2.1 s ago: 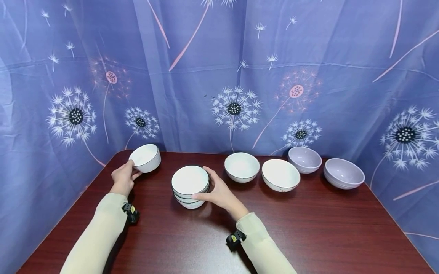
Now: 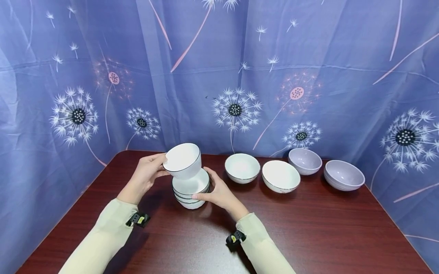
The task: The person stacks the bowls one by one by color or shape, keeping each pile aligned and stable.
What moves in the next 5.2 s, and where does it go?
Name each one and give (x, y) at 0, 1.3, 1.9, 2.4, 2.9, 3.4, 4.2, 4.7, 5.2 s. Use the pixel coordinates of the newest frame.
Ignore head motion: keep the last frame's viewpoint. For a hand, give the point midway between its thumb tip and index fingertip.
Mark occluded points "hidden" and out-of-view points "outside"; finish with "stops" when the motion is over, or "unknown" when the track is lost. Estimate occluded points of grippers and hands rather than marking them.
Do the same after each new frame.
deep white bowl with dark rim: (182, 161) (191, 174) stops
left hand: (171, 158) (180, 165) (180, 165) (180, 166) (177, 167) (175, 166) (178, 157) (189, 151) (209, 146)
right hand: (201, 181) (201, 182) (200, 182) (200, 181) (201, 180) (201, 180) (214, 176) (225, 171) (244, 164)

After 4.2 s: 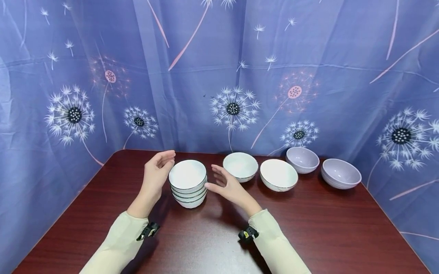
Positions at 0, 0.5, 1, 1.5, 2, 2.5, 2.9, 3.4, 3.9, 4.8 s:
left hand: (176, 157) (187, 150) (207, 145) (226, 145) (234, 153) (230, 160) (229, 162) (228, 164) (229, 167) (230, 169)
right hand: (212, 175) (223, 170) (242, 163) (263, 159) (282, 160) (295, 164) (299, 166) (298, 171) (296, 174) (297, 175)

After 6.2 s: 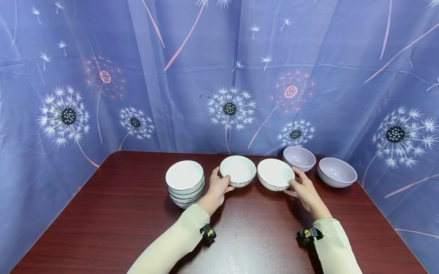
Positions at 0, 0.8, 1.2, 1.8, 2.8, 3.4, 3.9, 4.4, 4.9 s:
shallow white bowl: (238, 171) (237, 178) (236, 183) (235, 189) (230, 195) stops
left hand: (227, 173) (224, 180) (223, 184) (220, 190) (216, 197) stops

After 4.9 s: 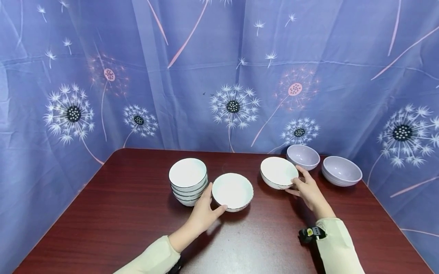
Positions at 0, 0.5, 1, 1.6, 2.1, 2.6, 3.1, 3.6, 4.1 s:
shallow white bowl: (279, 173) (279, 173) (278, 173) (275, 170) (266, 169) (261, 169) (254, 170) (246, 174) (238, 179)
right hand: (297, 173) (297, 173) (297, 173) (295, 169) (284, 165) (280, 165) (273, 163) (265, 166) (259, 170)

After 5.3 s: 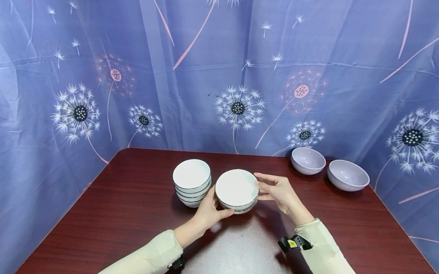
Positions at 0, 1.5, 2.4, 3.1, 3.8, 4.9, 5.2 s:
right hand: (258, 179) (258, 182) (262, 182) (286, 176) (323, 172) (367, 171) (373, 174)

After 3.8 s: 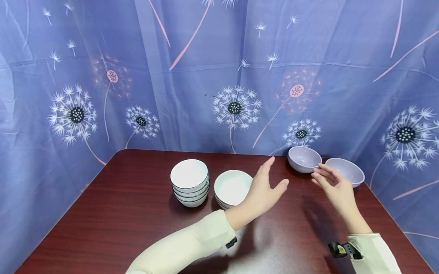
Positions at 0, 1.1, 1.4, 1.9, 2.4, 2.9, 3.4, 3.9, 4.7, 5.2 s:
left hand: (282, 167) (298, 140) (297, 151) (294, 156) (295, 161) (296, 161) (296, 162) (296, 160) (296, 164) (298, 166)
right hand: (318, 170) (362, 168) (367, 172) (367, 179) (360, 180) stops

